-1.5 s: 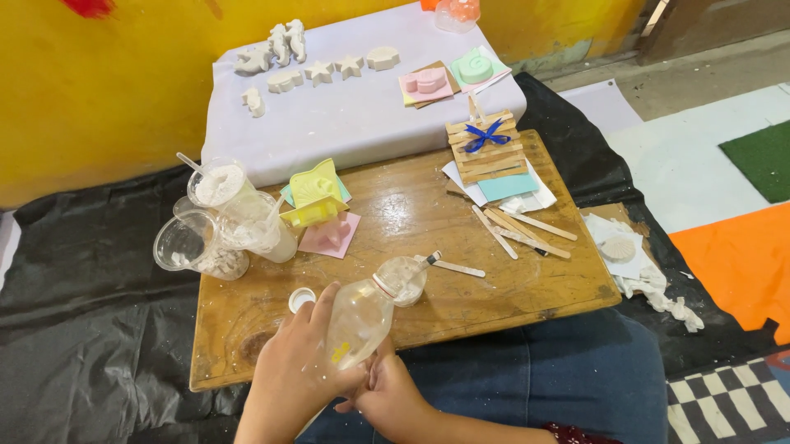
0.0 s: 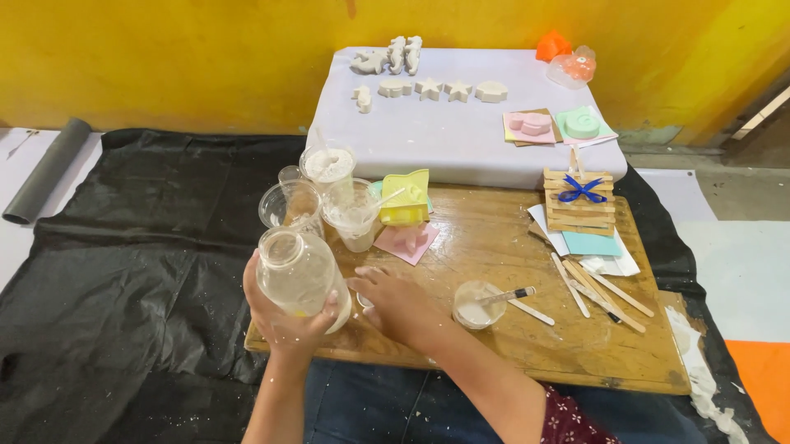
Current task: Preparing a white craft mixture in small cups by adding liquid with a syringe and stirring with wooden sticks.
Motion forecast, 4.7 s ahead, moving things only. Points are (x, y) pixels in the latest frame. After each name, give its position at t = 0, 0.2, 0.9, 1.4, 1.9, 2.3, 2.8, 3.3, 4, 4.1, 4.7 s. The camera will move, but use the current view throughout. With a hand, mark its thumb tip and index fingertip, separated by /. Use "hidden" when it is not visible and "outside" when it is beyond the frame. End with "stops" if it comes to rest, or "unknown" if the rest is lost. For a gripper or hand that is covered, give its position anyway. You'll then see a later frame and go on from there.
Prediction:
white bottle cap: (364, 298) (368, 288) (278, 242) (276, 238) (276, 240) stops
stirring stick with black band: (506, 296) (506, 296) (506, 296) (506, 296) (506, 296) (506, 296) (485, 308) hidden hidden hidden (488, 303)
left hand: (338, 291)/(253, 252) (340, 290)/(253, 252) (342, 293)/(253, 248) (345, 299)/(253, 250) (345, 298)/(251, 257) (384, 349)/(333, 349) (492, 335)/(470, 282) (488, 335)/(471, 296) (483, 343)/(477, 292) stops
right hand: (369, 313)/(348, 281) (374, 299)/(364, 280) (274, 269)/(288, 236) (281, 262)/(295, 250) (331, 264)/(338, 211) (514, 278)/(512, 267) (527, 298)/(506, 302) (513, 282)/(490, 292) (487, 296)/(483, 301) (495, 293)/(483, 298) (509, 310)/(504, 315)

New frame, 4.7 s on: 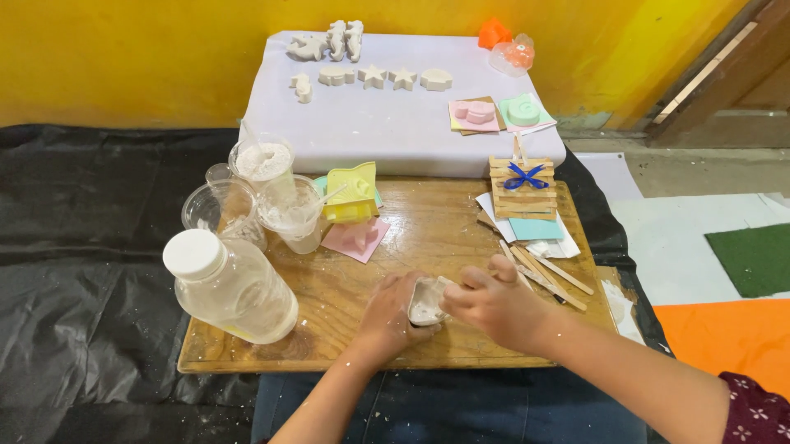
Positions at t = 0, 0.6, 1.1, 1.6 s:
right hand: (458, 300)/(454, 305) (448, 281)/(445, 293) (452, 296)/(438, 308) (460, 287)/(451, 296)

